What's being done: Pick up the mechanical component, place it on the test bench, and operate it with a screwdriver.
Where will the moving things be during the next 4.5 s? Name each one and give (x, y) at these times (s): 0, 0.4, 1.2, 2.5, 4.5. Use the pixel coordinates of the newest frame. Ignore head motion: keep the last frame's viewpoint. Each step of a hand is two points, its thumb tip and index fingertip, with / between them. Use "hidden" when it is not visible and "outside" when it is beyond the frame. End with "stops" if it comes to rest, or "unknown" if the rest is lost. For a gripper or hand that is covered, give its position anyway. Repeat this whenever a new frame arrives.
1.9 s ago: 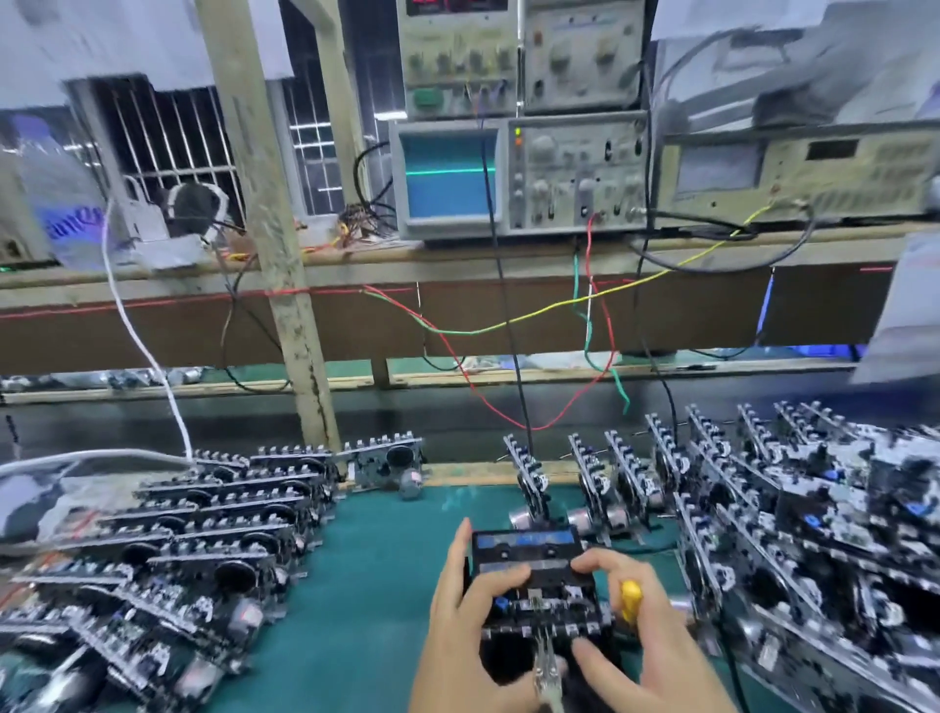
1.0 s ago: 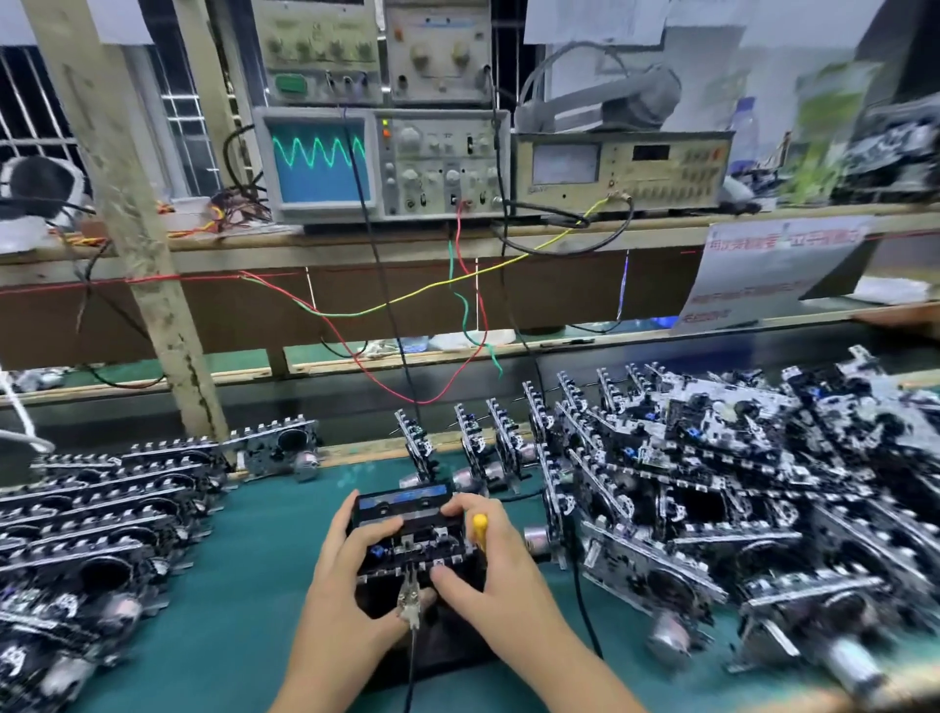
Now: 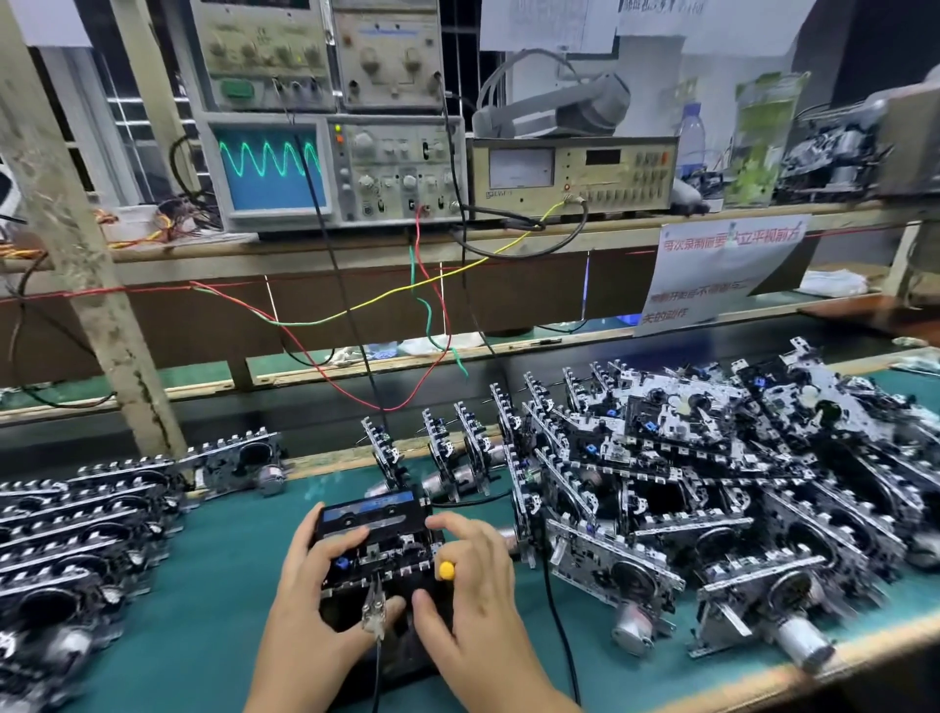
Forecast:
yellow-handled screwdriver: (446, 570) (451, 564) (445, 567) (451, 542) (743, 373)
metal cassette deck mechanism: (379, 565) (381, 563) (377, 564) (376, 560) (632, 389)
left hand: (407, 616)/(378, 535) (405, 614)/(379, 540) (409, 618)/(382, 539) (395, 612)/(377, 536) (628, 410)/(609, 349)
right hand: (418, 591)/(432, 568) (416, 588)/(429, 568) (416, 590)/(427, 572) (397, 584)/(424, 538) (667, 417)/(728, 385)

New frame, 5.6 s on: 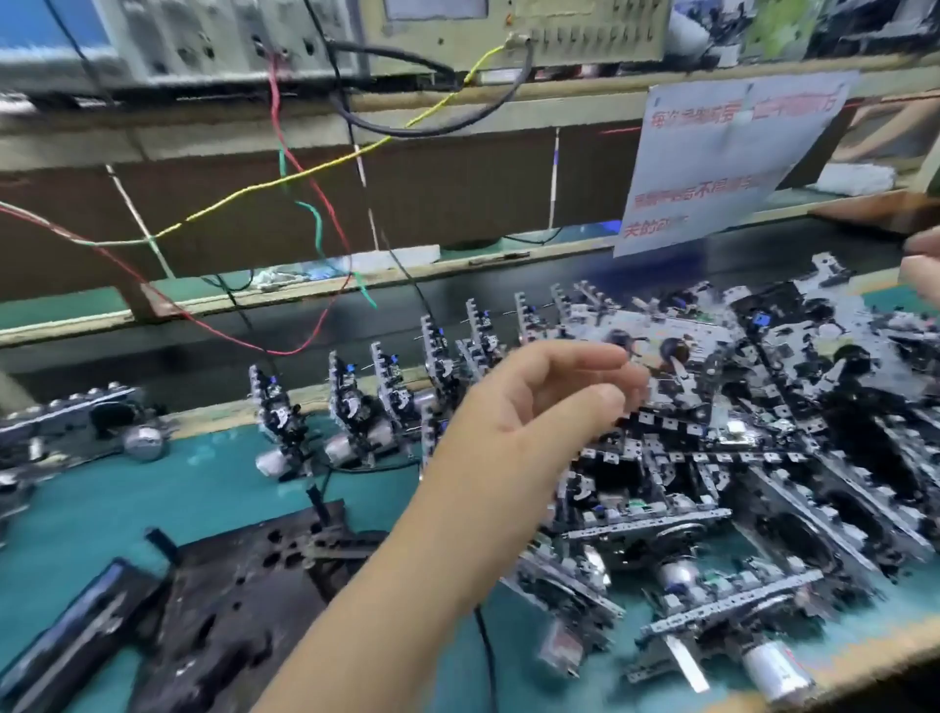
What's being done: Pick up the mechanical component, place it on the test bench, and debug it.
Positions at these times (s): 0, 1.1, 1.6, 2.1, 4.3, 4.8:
yellow-handled screwdriver: hidden (94, 380) (117, 434) (50, 537) (294, 475) (301, 472)
metal cassette deck mechanism: (81, 426) (79, 425) (88, 493) outside (217, 556) (225, 552)
left hand: (612, 405)/(627, 367) (55, 437)/(58, 404) (27, 461)/(45, 478) outside unknown
right hand: (889, 281)/(886, 272) (123, 430)/(99, 396) (142, 465)/(101, 459) outside/(74, 524) (302, 594)/(300, 501) (303, 591)/(310, 494)

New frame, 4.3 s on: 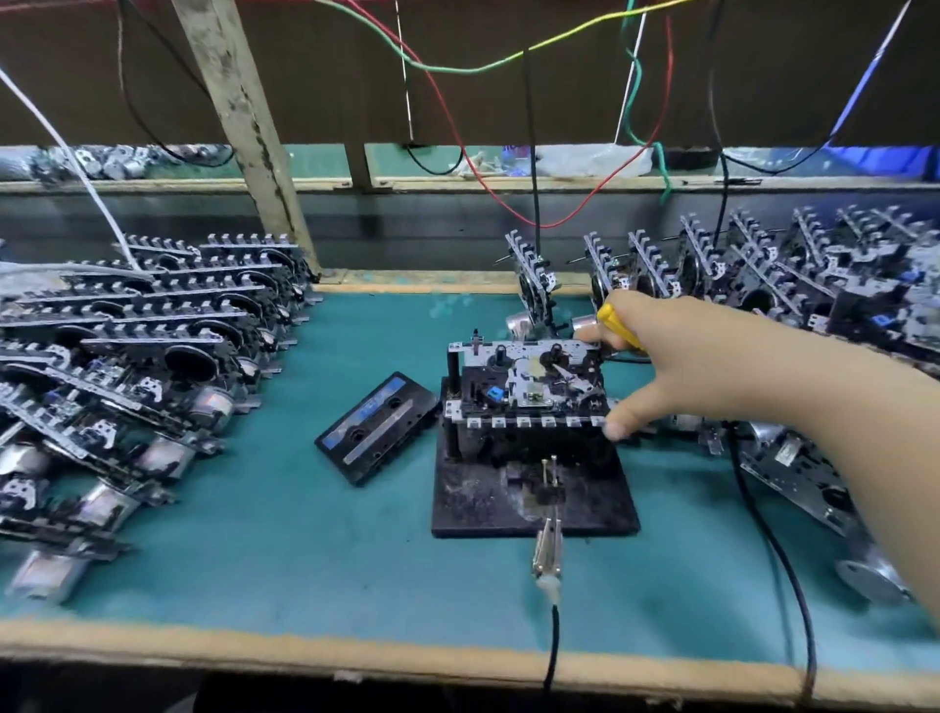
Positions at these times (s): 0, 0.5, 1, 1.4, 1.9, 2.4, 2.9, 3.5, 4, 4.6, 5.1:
yellow-handled screwdriver: (618, 326) (618, 326) (614, 324) (617, 323) (625, 322) (641, 328) (643, 351) (655, 360) (725, 414) (701, 369) (660, 411)
black cassette tape with blue label: (378, 426) (378, 426) (378, 426) (404, 304) (543, 342) (543, 352) (540, 350) (524, 349) (529, 350) stops
metal cassette deck mechanism: (529, 384) (529, 384) (528, 384) (529, 383) (539, 396) (541, 396) (537, 397) (535, 396) (542, 396) (542, 398) (549, 400)
metal test probe with black cable: (548, 553) (548, 553) (548, 553) (548, 553) (548, 553) (548, 553) (548, 553) (545, 456) stops
right hand: (602, 439)/(622, 352) (602, 436)/(618, 352) (594, 448)/(614, 355) (599, 443)/(616, 349) (597, 434)/(614, 340) (596, 428)/(611, 343) (601, 381)/(636, 372) (610, 390)/(640, 375) (655, 439)/(687, 434) (652, 384)/(666, 395) (576, 442)/(612, 379)

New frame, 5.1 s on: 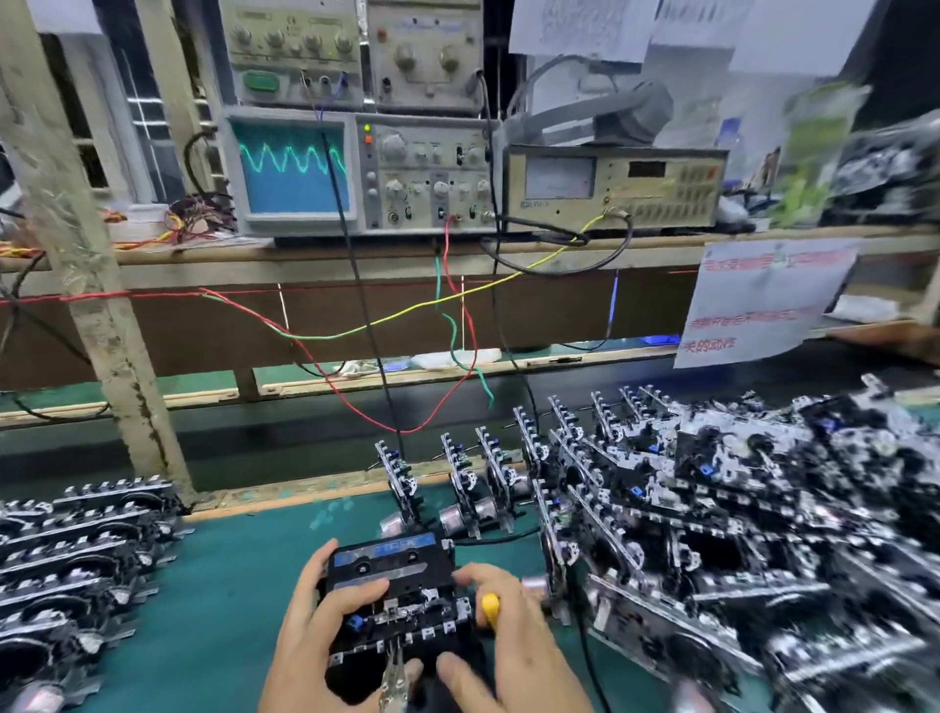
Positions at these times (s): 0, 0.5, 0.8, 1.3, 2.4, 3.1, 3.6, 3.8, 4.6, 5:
yellow-handled screwdriver: (491, 607) (501, 616) (501, 615) (511, 623) (579, 537) (509, 564) (509, 565) (512, 565) (567, 569) (589, 571)
black cassette tape with blue label: (388, 567) (391, 567) (393, 567) (391, 568) hidden (274, 584) hidden hidden hidden (428, 561)
metal cassette deck mechanism: (401, 617) (404, 619) (404, 620) (403, 621) (364, 542) (305, 623) (303, 665) (304, 663) (400, 619) (431, 604)
metal test probe with black cable: (394, 681) (393, 682) (394, 685) (392, 684) outside stops
left hand: (421, 678)/(404, 588) (427, 696)/(408, 573) (425, 682)/(412, 589) (424, 688)/(403, 593) (389, 540)/(379, 468) (354, 667)/(312, 535) (298, 651)/(316, 556) (296, 653)/(318, 557) unknown
right hand: (429, 654)/(448, 587) (454, 649)/(455, 595) (458, 647)/(452, 601) (471, 658)/(467, 603) (558, 529)/(570, 519) (487, 563)/(495, 545) stops

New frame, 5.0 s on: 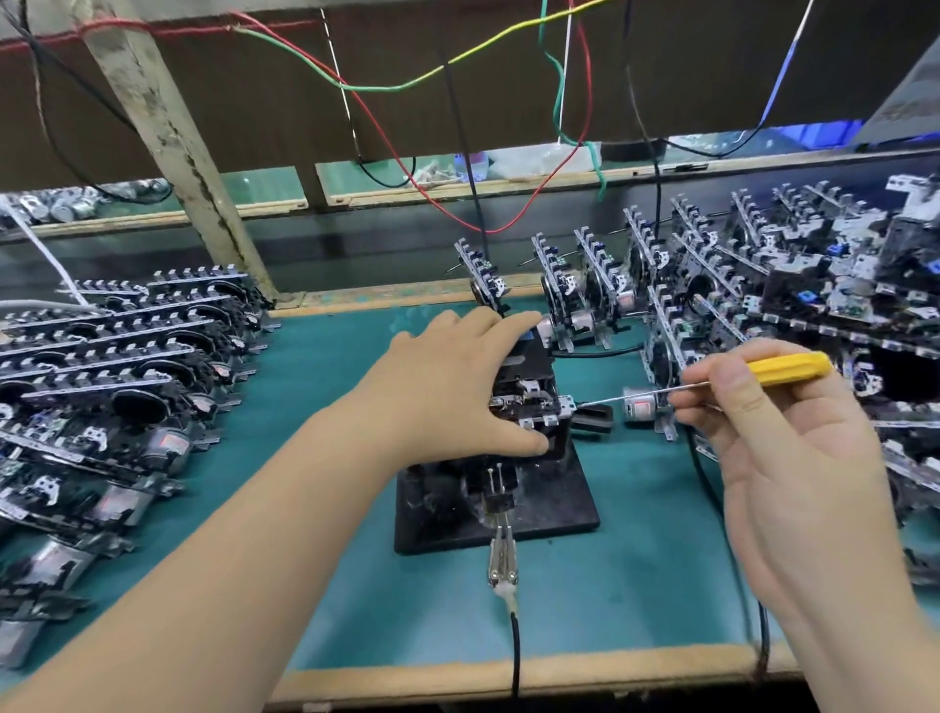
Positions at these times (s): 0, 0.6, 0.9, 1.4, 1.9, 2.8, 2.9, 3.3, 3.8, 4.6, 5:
yellow-handled screwdriver: (758, 372) (626, 364) (585, 393) (591, 397) (586, 406) (571, 428) (583, 419) (595, 417) stops
black cassette tape with blue label: (521, 360) (497, 355) (470, 361) (472, 356) (479, 357) stops
metal cassette deck mechanism: (523, 403) (505, 403) (476, 408) (485, 405) (490, 411) stops
metal test probe with black cable: (502, 562) (502, 562) (502, 562) (493, 464) (489, 470) (481, 467) stops
left hand: (550, 437)/(539, 304) (537, 430)/(519, 280) (485, 517)/(471, 375) (510, 465)/(477, 385) (516, 463)/(470, 376) (513, 475)/(470, 377) (512, 473)/(468, 374) (514, 475)/(476, 378) (512, 474)/(482, 383) (515, 473)/(473, 375) (516, 468)/(470, 372)
right hand: (731, 365)/(732, 363) (595, 363)/(556, 357) (551, 407)/(537, 391) (539, 437)/(530, 376) (533, 447)/(532, 370) (533, 460)/(546, 415) (540, 455)/(558, 419) (532, 458)/(568, 415) (523, 464)/(565, 425) (525, 465)/(559, 407) (528, 466)/(561, 412)

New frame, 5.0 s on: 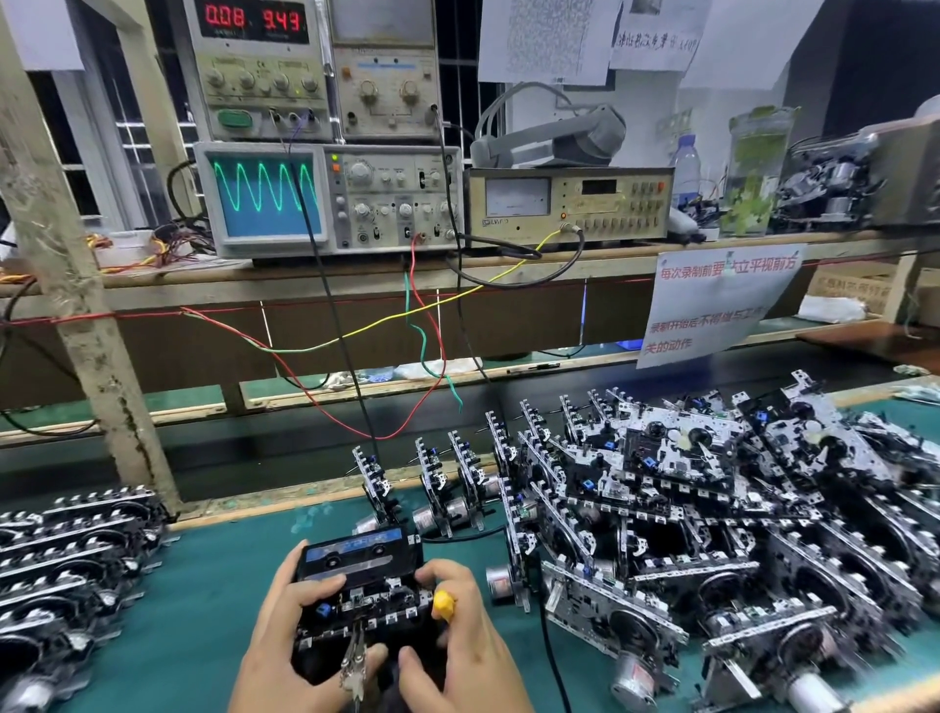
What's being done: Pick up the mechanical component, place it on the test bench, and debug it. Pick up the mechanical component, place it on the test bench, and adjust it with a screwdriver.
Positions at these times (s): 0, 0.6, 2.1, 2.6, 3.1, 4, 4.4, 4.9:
yellow-handled screwdriver: (442, 604) (430, 612) (410, 587) (418, 496) (857, 356) (914, 355) (361, 599) outside
black cassette tape with blue label: (358, 560) (358, 559) (213, 638) hidden hidden (215, 675) stops
metal cassette deck mechanism: (366, 606) (366, 601) (353, 598) (368, 552) (735, 369) (792, 424) hidden hidden
metal test probe with black cable: (354, 665) (358, 661) outside stops
left hand: (387, 662)/(351, 572) (390, 668)/(354, 582) (235, 630)/(206, 631) unknown
right hand: (393, 656)/(412, 601) (392, 655)/(399, 594) (400, 625)/(390, 562) (402, 566)/(426, 520) (733, 401)/(808, 371) (848, 400)/(888, 393) (295, 687)/(307, 646) outside

